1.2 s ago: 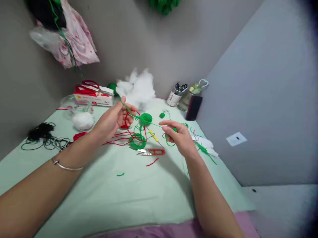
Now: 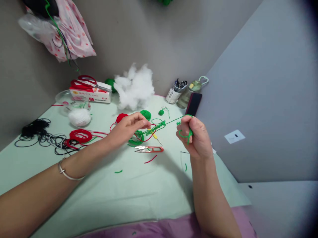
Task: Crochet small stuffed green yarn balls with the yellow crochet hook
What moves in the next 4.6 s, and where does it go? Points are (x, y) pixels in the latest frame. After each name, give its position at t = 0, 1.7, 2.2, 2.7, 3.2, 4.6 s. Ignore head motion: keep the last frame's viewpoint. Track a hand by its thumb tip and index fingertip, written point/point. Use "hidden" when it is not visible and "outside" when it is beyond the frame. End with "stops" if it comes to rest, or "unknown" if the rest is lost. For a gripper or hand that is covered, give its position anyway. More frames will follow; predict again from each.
small green crocheted piece: (188, 132) (178, 128) (185, 127) (189, 128) (187, 133) (169, 134)
loose bundle of green yarn: (136, 138) (131, 138) (87, 115) (96, 124) (101, 121) (102, 121)
left hand: (151, 120)/(148, 126) (126, 92)/(123, 93) unknown
right hand: (191, 117)/(182, 121) (166, 122)/(167, 125) (183, 113)/(181, 117) (188, 113)/(186, 115) (184, 117)/(179, 122) (154, 130)/(154, 132)

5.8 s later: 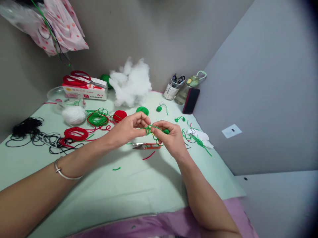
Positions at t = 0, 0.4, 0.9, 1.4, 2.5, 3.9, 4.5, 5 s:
small green crocheted piece: (165, 132) (166, 131) (167, 129) (165, 131) (159, 136) (163, 134) (185, 126) (174, 129)
loose bundle of green yarn: (97, 118) (97, 119) (97, 119) (99, 119) (98, 119) (98, 119) (91, 113) (91, 114)
left hand: (151, 132)/(149, 126) (150, 129)/(149, 124) (147, 123)/(146, 126) (149, 127)/(146, 129) (152, 127)/(150, 126) (152, 123)/(151, 119) unknown
right hand: (149, 128)/(150, 130) (151, 127)/(151, 128) (152, 124)/(153, 128) (149, 127)/(151, 130) (154, 124)/(152, 128) (159, 122)/(158, 128) (186, 108)/(180, 111) (171, 113)/(168, 116)

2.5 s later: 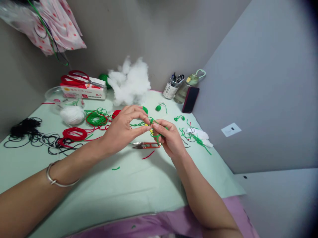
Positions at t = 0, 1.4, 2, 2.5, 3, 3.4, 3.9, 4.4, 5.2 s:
small green crocheted piece: (158, 135) (162, 133) (184, 125) (173, 128) (165, 130) (165, 129) (166, 129) (165, 130) (163, 128)
loose bundle of green yarn: (96, 118) (96, 119) (89, 113) (89, 114) (94, 116) (95, 117) stops
left hand: (151, 126)/(149, 125) (151, 122)/(150, 119) unknown
right hand: (153, 123)/(151, 127) (158, 121)/(157, 127) (185, 107)/(179, 110) (170, 112)/(167, 115) (150, 125)/(150, 125) (151, 123)/(151, 126) (152, 124)/(152, 127) (150, 125)/(151, 128) (153, 125)/(154, 128)

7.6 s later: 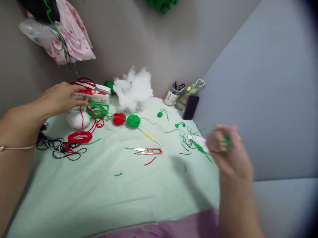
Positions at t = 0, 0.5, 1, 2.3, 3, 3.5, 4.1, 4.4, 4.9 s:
small green crocheted piece: (226, 141) (140, 143) (139, 140) (132, 143) (130, 148) (134, 147) (134, 146) stops
right hand: (233, 124)/(221, 130) (146, 127)/(131, 135) (138, 143)/(139, 126) (135, 143)/(135, 146) (134, 144)/(132, 142) (137, 136)/(137, 138) (134, 145)/(134, 150) (135, 146)/(135, 151) (135, 144)/(137, 150)

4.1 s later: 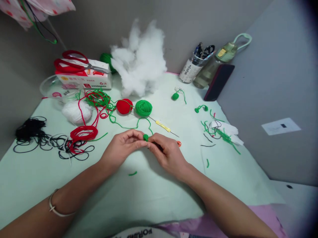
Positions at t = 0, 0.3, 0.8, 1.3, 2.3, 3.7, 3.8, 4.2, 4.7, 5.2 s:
small green crocheted piece: (146, 138) (146, 138) (145, 136) (144, 139) (141, 142) (143, 141) (142, 136) (139, 131) (140, 132) (145, 132)
small tuft of white stuffing: hidden hidden hidden hidden outside (126, 136) (125, 138) (123, 134) (127, 136) (129, 137)
left hand: (149, 141)/(143, 141) (146, 141)/(142, 142) (146, 140)/(141, 142) (139, 138)/(138, 141) outside (138, 125)/(131, 124) (140, 130)/(138, 121) (140, 136)/(140, 131) (143, 134)/(141, 133) (129, 132)/(132, 119)
right hand: (148, 143)/(148, 149) (148, 144)/(150, 150) (149, 142)/(152, 150) (149, 145)/(150, 149) (141, 70)/(135, 67) (144, 145)/(144, 144) (146, 141)/(145, 143) (141, 143)/(145, 149) (144, 137)/(146, 139) (144, 134)/(150, 146)

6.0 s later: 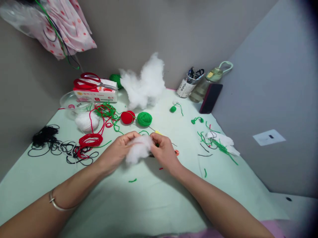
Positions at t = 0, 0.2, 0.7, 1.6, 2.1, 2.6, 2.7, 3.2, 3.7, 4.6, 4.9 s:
small green crocheted piece: hidden hidden hidden (150, 141) (137, 139) (146, 136) (146, 136) (139, 139) (141, 138) (138, 142) (145, 138)
small tuft of white stuffing: (139, 149) (138, 148) (135, 148) (137, 149) (135, 161) (144, 151) (148, 152) (137, 155) (137, 153) (135, 160) (141, 151)
left hand: (145, 144)/(141, 144) (143, 142)/(140, 138) (139, 142)/(138, 140) (141, 134)/(142, 138) (141, 142)/(134, 140) (143, 141)/(141, 137) (145, 141)/(142, 138) (143, 145)/(134, 142) (144, 145)/(137, 143) (144, 145)/(134, 144) (142, 137)/(140, 141)
right hand: (147, 142)/(151, 148) (147, 143)/(148, 150) (147, 144)/(145, 150) (145, 144)/(151, 148) (144, 152)/(143, 150) (146, 143)/(152, 146) (145, 143)/(152, 146) (143, 152)/(147, 153) (146, 150)/(147, 151) (144, 152)/(147, 154) (147, 145)/(153, 149)

